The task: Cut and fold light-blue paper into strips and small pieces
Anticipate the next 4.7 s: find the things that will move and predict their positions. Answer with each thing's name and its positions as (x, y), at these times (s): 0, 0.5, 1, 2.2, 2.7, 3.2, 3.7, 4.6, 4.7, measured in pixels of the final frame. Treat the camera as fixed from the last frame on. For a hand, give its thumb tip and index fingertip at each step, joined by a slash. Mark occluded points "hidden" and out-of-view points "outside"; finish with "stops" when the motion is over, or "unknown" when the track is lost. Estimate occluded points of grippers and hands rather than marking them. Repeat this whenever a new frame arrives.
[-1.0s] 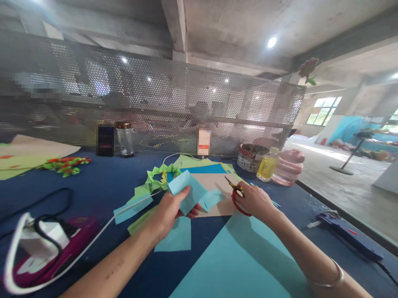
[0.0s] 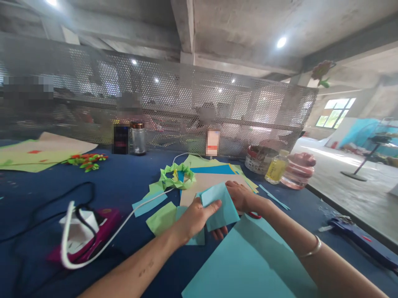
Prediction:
stack of light-blue paper squares: (220, 206) (199, 183) (204, 188) (211, 199) (222, 196) (221, 199) (217, 207) (217, 202) (218, 203)
small light-blue paper square: (193, 232) (193, 232) (193, 232) (193, 232) (193, 232) (193, 232) (203, 209) hidden hidden
light-blue paper offcut strip: (218, 194) (216, 193) hidden (143, 195) stops
left hand: (224, 197)/(227, 207) (204, 177)/(208, 187) (211, 181)/(216, 192) (218, 193)/(221, 201) (209, 188)/(205, 199) (185, 222)/(184, 210) (216, 202)/(212, 204) (216, 203)/(218, 202) (216, 204)/(217, 201)
right hand: (226, 200)/(219, 193) (217, 193)/(218, 196) (205, 190)/(205, 189) (205, 165)/(200, 172) (227, 191)/(230, 198) (226, 194)/(228, 200) (222, 201)/(229, 207) (223, 202)/(224, 192) (222, 204)/(222, 192)

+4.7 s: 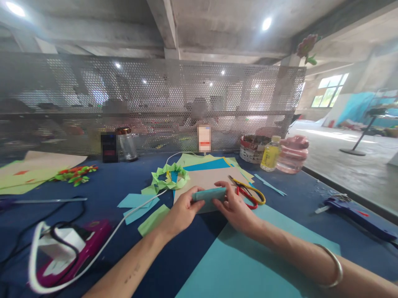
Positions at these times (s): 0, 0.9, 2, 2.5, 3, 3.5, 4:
red and yellow scissors: (248, 193) (248, 193) (248, 193) (248, 194) (248, 195) (258, 191) (258, 191)
stack of light-blue paper squares: (208, 199) (207, 200) (180, 209) (180, 211) stops
left hand: (207, 200)/(209, 196) (204, 204)/(209, 198) (174, 208)/(170, 208) (184, 197)/(173, 203) (231, 262)/(219, 238) (186, 205)/(188, 197) (184, 208)/(185, 198)
right hand: (215, 199)/(215, 187) (217, 204)/(217, 208) (217, 200)/(211, 199) (227, 191)/(225, 193) (244, 187)/(243, 184) (236, 256)/(219, 230) (228, 227)/(227, 223)

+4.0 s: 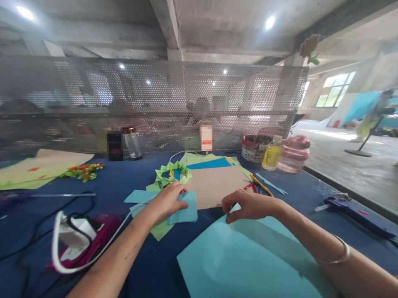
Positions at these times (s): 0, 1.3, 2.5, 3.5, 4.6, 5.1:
stack of light-blue paper squares: (184, 208) (164, 215) stops
light-blue paper template square: hidden hidden (194, 209) (188, 197) (192, 274) (189, 293)
large light-blue paper sheet: (249, 257) (234, 244) (229, 248) (212, 226) (231, 255) (231, 255)
left hand: (187, 204)/(187, 195) (173, 210)/(176, 200) (195, 188)/(192, 189) (184, 184)/(180, 185) (191, 239)/(187, 243) (186, 253)/(202, 231)
right hand: (228, 222)/(228, 219) (223, 197)/(221, 197) (222, 198)/(219, 198) (261, 179)/(257, 176) (219, 200)/(218, 201) (217, 200)/(215, 199)

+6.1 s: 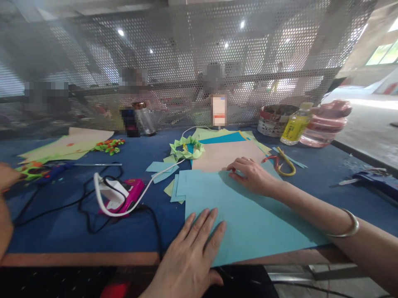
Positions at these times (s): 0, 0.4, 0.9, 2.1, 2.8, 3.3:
left hand: (215, 274)/(225, 225) (223, 266)/(224, 226) (220, 288)/(221, 228) (194, 295)/(218, 223) (194, 291)/(219, 224) (198, 260)/(220, 227)

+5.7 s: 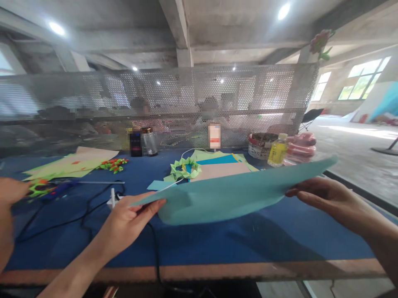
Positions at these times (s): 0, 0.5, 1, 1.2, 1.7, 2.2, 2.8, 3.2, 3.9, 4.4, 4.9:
large light-blue paper sheet: (227, 196) (234, 216) (232, 226) (232, 226) (243, 230) (243, 230) (243, 229) stops

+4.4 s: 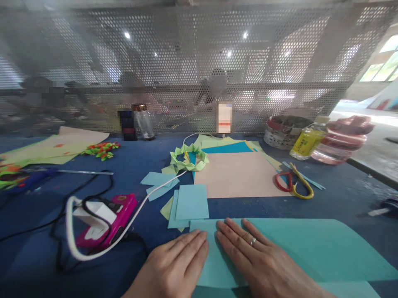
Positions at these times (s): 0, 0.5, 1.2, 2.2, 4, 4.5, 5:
large light-blue paper sheet: (277, 254) (279, 258) (280, 261) (278, 264) (252, 259) (261, 263) (262, 266)
left hand: (198, 268)/(211, 244) (190, 259)/(211, 244) (216, 268)/(221, 242) (225, 268)/(220, 233) unknown
right hand: (248, 266)/(214, 235) (237, 276)/(215, 237) (251, 289)/(217, 237) outside/(220, 235) (292, 277)/(301, 222) (321, 258)/(313, 221) (364, 261)/(338, 225)

